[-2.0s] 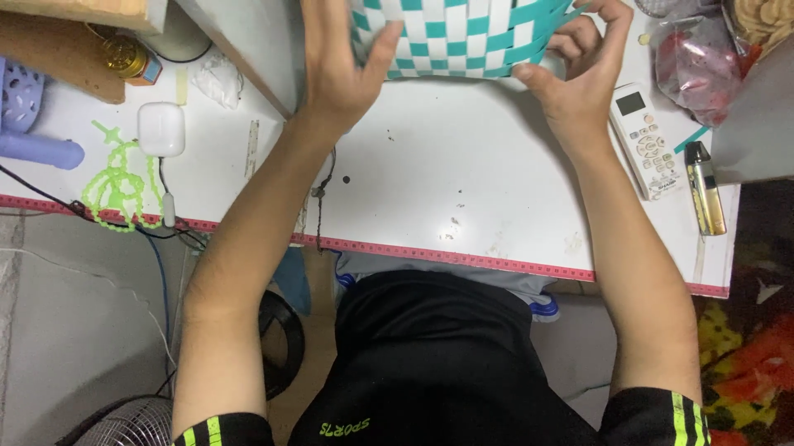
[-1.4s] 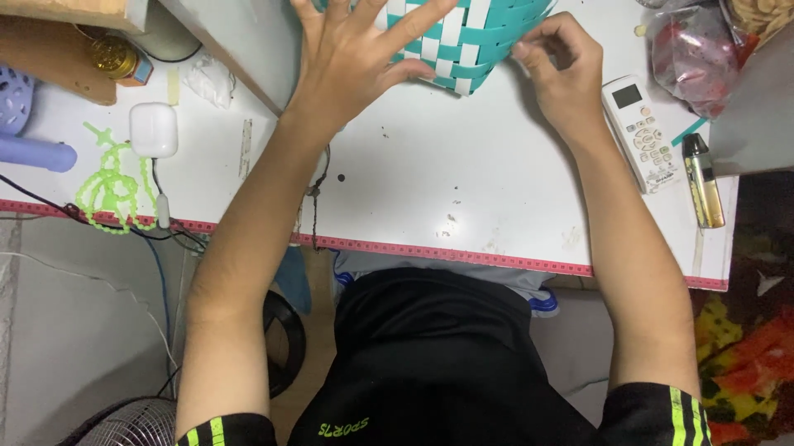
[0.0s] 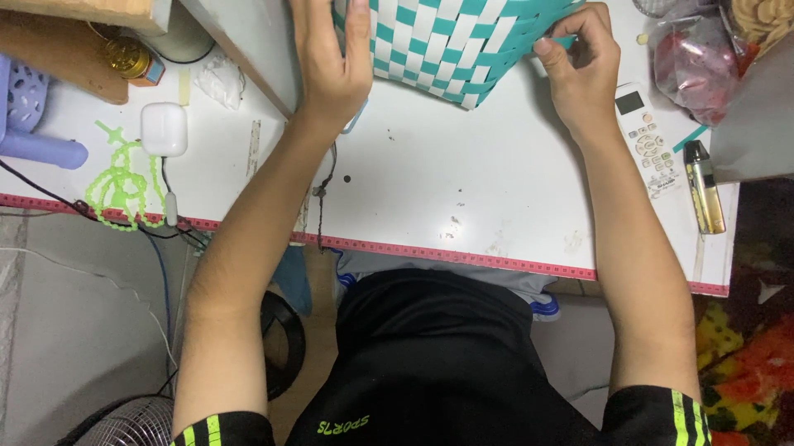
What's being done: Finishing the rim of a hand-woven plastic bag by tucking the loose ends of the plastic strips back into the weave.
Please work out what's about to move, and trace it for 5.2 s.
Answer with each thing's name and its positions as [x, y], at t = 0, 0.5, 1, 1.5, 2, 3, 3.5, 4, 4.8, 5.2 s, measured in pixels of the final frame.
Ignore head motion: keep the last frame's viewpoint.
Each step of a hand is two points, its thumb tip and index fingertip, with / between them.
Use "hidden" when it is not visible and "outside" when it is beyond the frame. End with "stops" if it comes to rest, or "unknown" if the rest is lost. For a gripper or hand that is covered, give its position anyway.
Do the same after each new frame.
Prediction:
teal and white woven plastic bag: [453, 45] [458, 45] [456, 39] [454, 35] [464, 40] [501, 37] [540, 59] [488, 49] [500, 54] [509, 50]
right hand: [539, 38]/[554, 43] [526, 47]/[540, 58] [534, 36]/[547, 54] [534, 52]/outside [481, 79]/outside [595, 33]/outside [615, 40]/outside [543, 101]/[573, 66] [554, 56]/[569, 45] [586, 14]/[587, 20]

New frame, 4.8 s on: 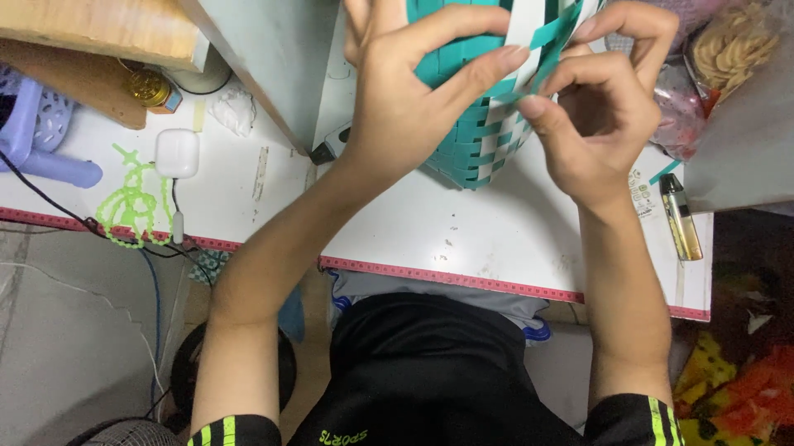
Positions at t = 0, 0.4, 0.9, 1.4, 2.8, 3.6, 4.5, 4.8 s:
teal and white woven plastic bag: [486, 93] [494, 90] [483, 89] [492, 90] [525, 88] [549, 97] [604, 110] [606, 111]
left hand: [519, 45]/[508, 26] [505, 45]/[493, 49] [481, 43]/[506, 44] [476, 55]/[511, 27] [421, 51]/[428, 55] [431, 2]/outside [653, 116]/[659, 113] [570, 96]/[608, 111]
right hand: [531, 95]/[545, 87] [557, 63]/[559, 67] [554, 46]/[549, 53] [582, 49]/[566, 16] [711, 40]/[709, 4] [670, 97]/[658, 90] [655, 134]/[664, 135] [654, 134]/[656, 133]

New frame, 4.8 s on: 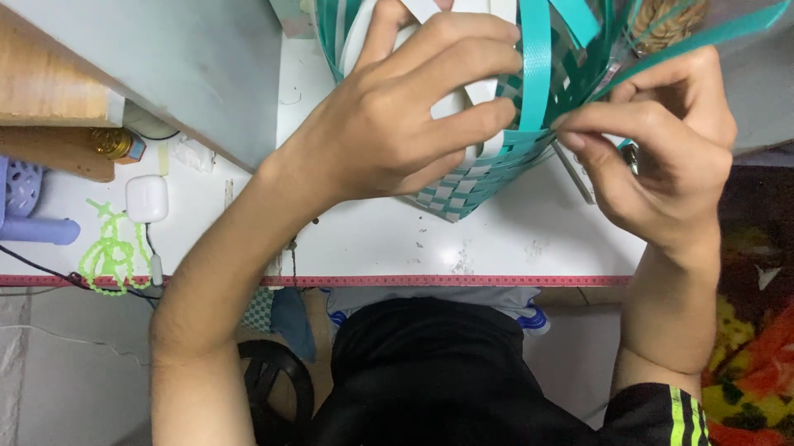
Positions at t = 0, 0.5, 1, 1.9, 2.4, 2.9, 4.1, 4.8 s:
teal and white woven plastic bag: [509, 105] [510, 111] [512, 112] [468, 105] [466, 104] [465, 102] [442, 108] [440, 103]
left hand: [468, 97]/[494, 108] [452, 122]/[473, 119] [456, 118]/[463, 138] [386, 76]/[434, 105] [368, 66]/[428, 92] [352, 73]/[424, 100] [359, 51]/[367, 105] [339, 81]/[352, 92]
right hand: [564, 118]/[567, 117] [558, 138]/[579, 109] [640, 102]/[620, 97] [584, 107]/[567, 72] [565, 120]/[518, 101] [566, 129]/[521, 93] [549, 127]/[524, 101] [501, 139]/[509, 121]

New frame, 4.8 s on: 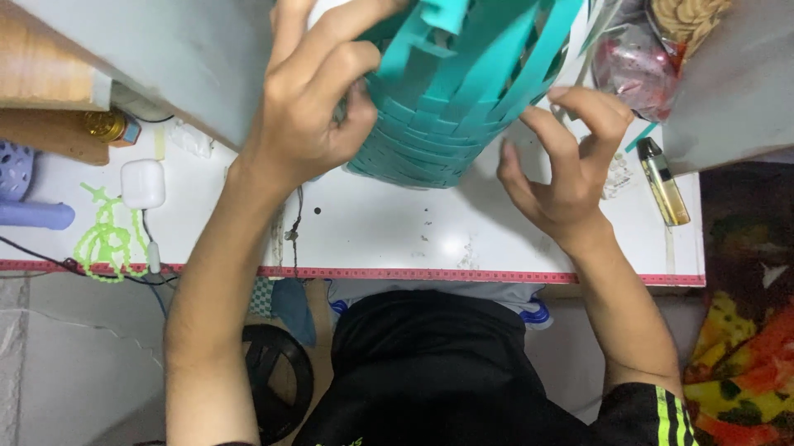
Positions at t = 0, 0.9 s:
teal and white woven plastic bag: [453, 89] [388, 95]
left hand: [344, 63]/[359, 75] [382, 137]/[293, 66]
right hand: [515, 129]/[526, 110] [409, 150]/[459, 74]

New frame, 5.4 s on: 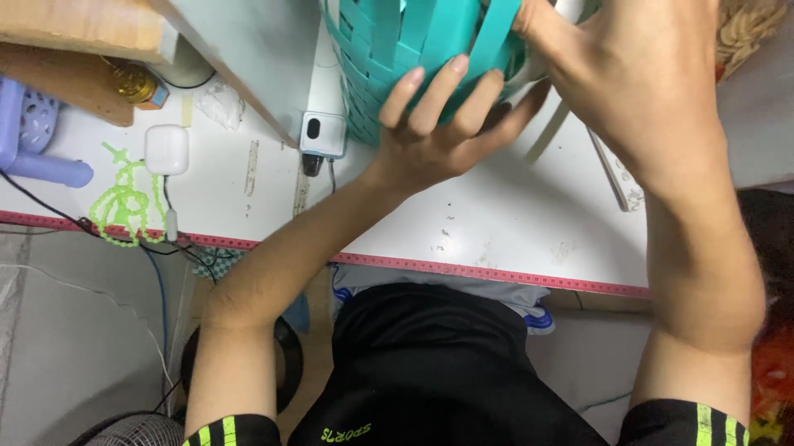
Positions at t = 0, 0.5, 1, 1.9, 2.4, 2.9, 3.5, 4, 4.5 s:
teal and white woven plastic bag: [428, 59] [423, 48] [442, 68] [514, 71] [511, 69] [507, 70] [497, 69] [509, 68] [506, 62]
left hand: [514, 101]/[539, 85] [445, 98]/[496, 93] [324, 42]/outside [417, 23]/outside [432, 8]/[451, 23] [447, 21]/[448, 38] [443, 20]/[448, 39] [441, 22]/[450, 33] [440, 14]/[446, 26]

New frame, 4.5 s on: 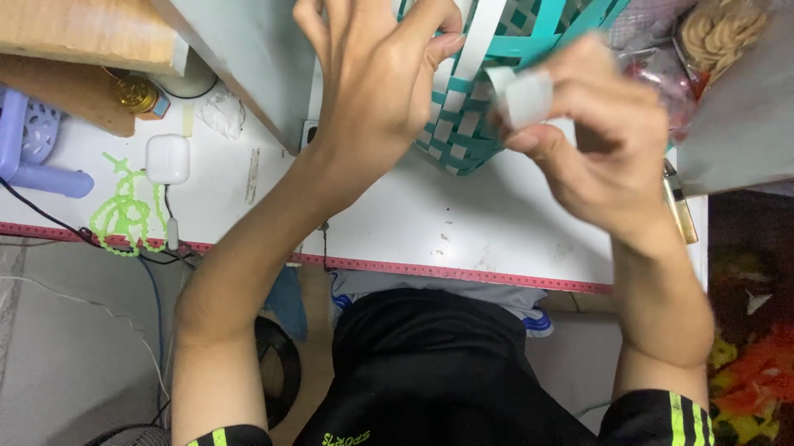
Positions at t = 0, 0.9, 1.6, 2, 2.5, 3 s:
left hand: [433, 29]/[438, 41] [438, 45]/[437, 53] [443, 40]/[436, 52] [445, 46]/[438, 52] [442, 52]/[445, 54] [448, 54]/[450, 60]
right hand: [506, 132]/[501, 133] [506, 108]/[497, 129] [503, 130]/[502, 158] [484, 90]/[484, 111] [484, 71]/[536, 58] [484, 80]/[465, 80]

